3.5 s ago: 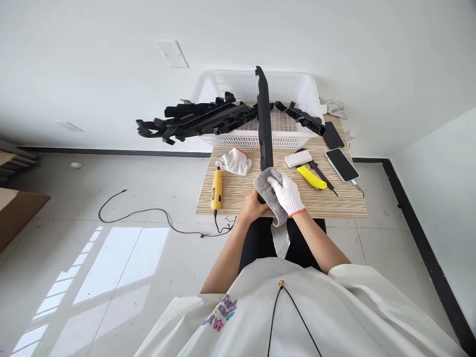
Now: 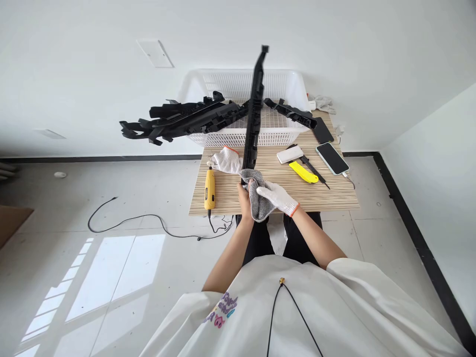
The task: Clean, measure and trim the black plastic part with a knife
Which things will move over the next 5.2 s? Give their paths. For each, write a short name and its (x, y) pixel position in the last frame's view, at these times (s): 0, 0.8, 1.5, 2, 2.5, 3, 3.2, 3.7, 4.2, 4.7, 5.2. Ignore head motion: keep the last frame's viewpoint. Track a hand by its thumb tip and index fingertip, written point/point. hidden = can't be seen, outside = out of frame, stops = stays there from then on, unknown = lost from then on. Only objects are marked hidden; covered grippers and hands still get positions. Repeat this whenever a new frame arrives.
long black plastic part: (254, 121) (281, 118) (284, 122) (279, 120) (262, 121) (258, 119) (257, 120) (259, 122) (253, 119) (260, 117) (258, 117)
right hand: (257, 188)/(253, 187) (258, 187)/(260, 174) (265, 187)/(261, 181) (267, 187)/(262, 176) (264, 190)/(259, 182) (260, 189)/(260, 177) (265, 184)/(267, 169) (264, 186)/(260, 172) (267, 182)/(261, 172) stops

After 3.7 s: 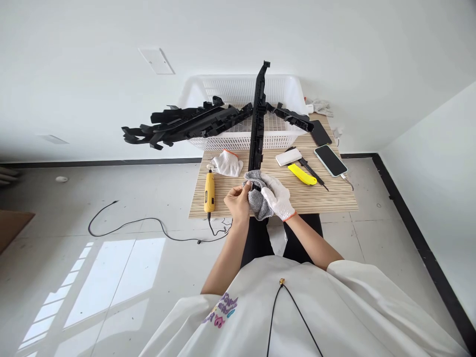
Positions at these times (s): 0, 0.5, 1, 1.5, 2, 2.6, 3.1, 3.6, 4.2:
long black plastic part: (257, 126) (251, 124) (258, 121) (255, 121) (257, 122) (258, 123) (262, 120) (268, 125) (242, 123)
left hand: (252, 182)/(246, 189) (257, 183)/(258, 185) (261, 184)/(260, 187) (261, 185)/(264, 188) (260, 186)/(256, 193) (268, 193)/(265, 190) (260, 189)/(253, 192) (256, 186)/(260, 190) (266, 189)/(263, 191)
right hand: (262, 188)/(259, 175) (266, 185)/(260, 175) (266, 184)/(259, 175) (267, 183)/(261, 173) (267, 183)/(262, 171) (268, 181)/(263, 171) (266, 183)/(262, 171) (269, 181)/(268, 166) (267, 183)/(260, 176)

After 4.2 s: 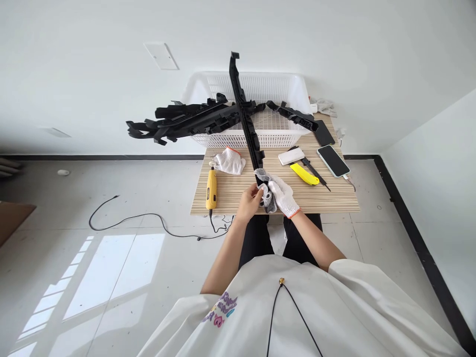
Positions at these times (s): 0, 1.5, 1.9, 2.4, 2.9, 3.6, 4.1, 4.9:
long black plastic part: (246, 121) (281, 120) (277, 122) (283, 126) (292, 128) (244, 134) (249, 142) (252, 136)
grey cleaning cloth: (266, 191) (263, 196) (264, 198) (266, 202) (271, 204) (270, 220) (291, 173) (272, 171)
left hand: (268, 188)/(265, 190) (259, 182)/(257, 181) (259, 185)/(258, 184) (262, 186)/(256, 184) (264, 178)/(266, 175) (267, 177)/(268, 182) (267, 180)/(264, 191) (271, 193)/(272, 186)
right hand: (269, 181)/(262, 175) (265, 188)/(261, 184) (264, 189)/(262, 185) (263, 194)/(259, 189) (266, 192)/(265, 189) (258, 210)/(264, 213) (292, 165)/(293, 165) (261, 188)/(264, 175)

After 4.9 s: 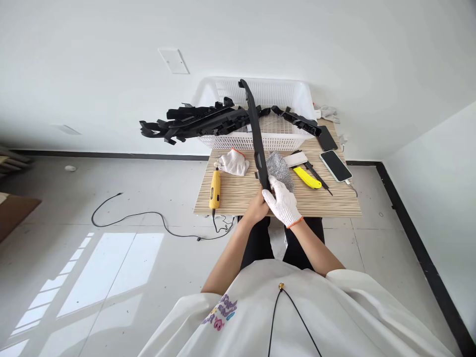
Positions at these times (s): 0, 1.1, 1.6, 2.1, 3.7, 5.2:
long black plastic part: (257, 139) (246, 143) (256, 146) (254, 146) (268, 154) (263, 148)
black caliper: (312, 172) hidden (309, 169) (324, 166) (282, 150) (288, 147)
left hand: (274, 196)/(275, 188) (270, 191)/(269, 188) (265, 188)/(272, 185) (261, 186)/(269, 186) (263, 187)/(265, 188) (269, 191)/(268, 184)

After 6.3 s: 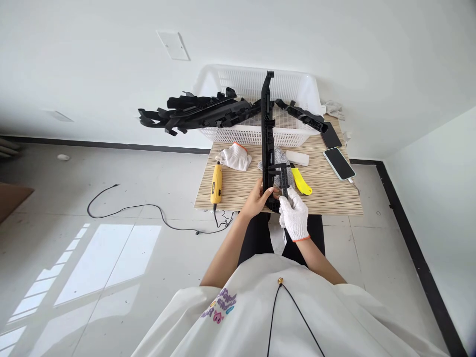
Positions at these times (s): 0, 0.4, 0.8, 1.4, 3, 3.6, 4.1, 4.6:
long black plastic part: (267, 143) (267, 143) (267, 142) (267, 142) (405, 41) (307, 111) (304, 115) (304, 115)
black caliper: (283, 183) (281, 187) (285, 185) (284, 185) (316, 177) stops
left hand: (273, 187)/(272, 180) (273, 188)/(271, 181) (273, 188)/(271, 180) (273, 188)/(271, 181) (266, 190)/(268, 187) (263, 189)/(265, 192) (247, 163)/(247, 155) (234, 117)/(232, 121)
right hand: (281, 196)/(284, 187) (280, 201)/(289, 185) (283, 197)/(289, 192) (282, 196)/(286, 195) outside (315, 126)/(318, 112) (328, 125)/(358, 83) (348, 153)/(362, 133)

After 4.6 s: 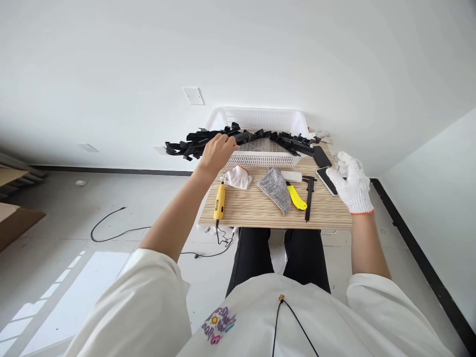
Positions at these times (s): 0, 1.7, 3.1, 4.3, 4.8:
black caliper: (309, 193) (309, 193) (310, 194) (314, 175) (307, 173)
long black plastic part: hidden (283, 171) (275, 236) (279, 235) (276, 240)
right hand: (329, 171)/(339, 154) (310, 253)/(318, 239) (307, 197)/(314, 193) (320, 169)/(320, 175) (317, 171)/(314, 161)

